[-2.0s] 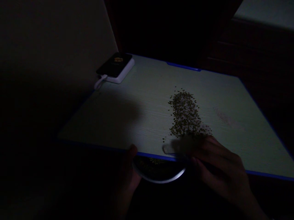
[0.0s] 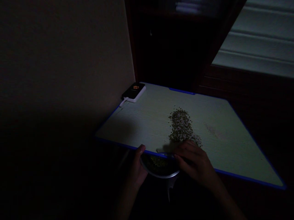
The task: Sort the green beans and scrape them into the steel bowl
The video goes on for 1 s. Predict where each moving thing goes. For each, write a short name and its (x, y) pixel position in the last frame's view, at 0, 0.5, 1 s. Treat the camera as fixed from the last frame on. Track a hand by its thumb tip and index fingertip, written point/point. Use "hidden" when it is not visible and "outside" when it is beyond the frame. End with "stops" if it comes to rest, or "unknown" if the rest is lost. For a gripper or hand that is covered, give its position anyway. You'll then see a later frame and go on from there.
clear plastic scraper: (167, 151) (175, 151) (192, 148)
right hand: (176, 157)/(172, 156) (179, 160)/(175, 158) (202, 154)/(197, 149)

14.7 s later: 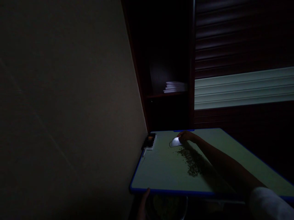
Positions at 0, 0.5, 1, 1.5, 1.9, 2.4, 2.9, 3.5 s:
clear plastic scraper: (176, 142) (170, 143) (171, 148) (176, 145) (177, 146) (179, 147) (179, 155) (181, 162)
steel bowl: (166, 206) (164, 208) (163, 208) (162, 208) (162, 207) (161, 208) (160, 208) (164, 210)
pile of green beans: (194, 162) (194, 162) (194, 162) (194, 162) (194, 162) (194, 164) (195, 165) (194, 168)
left hand: (151, 188)/(152, 190) (144, 204)/(142, 196) unknown
right hand: (177, 138)/(176, 137) (169, 138)/(169, 137) (170, 143)/(169, 143) (179, 139)/(178, 138) unknown

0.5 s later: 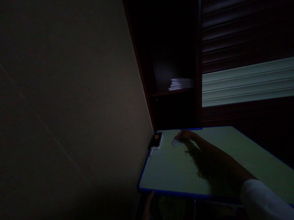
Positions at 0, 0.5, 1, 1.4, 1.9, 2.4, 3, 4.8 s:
clear plastic scraper: (177, 142) (178, 147) (183, 144) (184, 145) (186, 146) (187, 154) (189, 162) (183, 150)
steel bowl: (173, 208) (172, 209) (171, 210) (171, 208) (170, 209) (169, 209) (173, 211) (182, 212)
pile of green beans: (201, 163) (201, 163) (201, 163) (201, 163) (203, 164) (205, 166) (203, 169) (204, 171)
right hand: (176, 137)/(175, 136) (177, 142)/(176, 142) (186, 138)/(185, 137) unknown

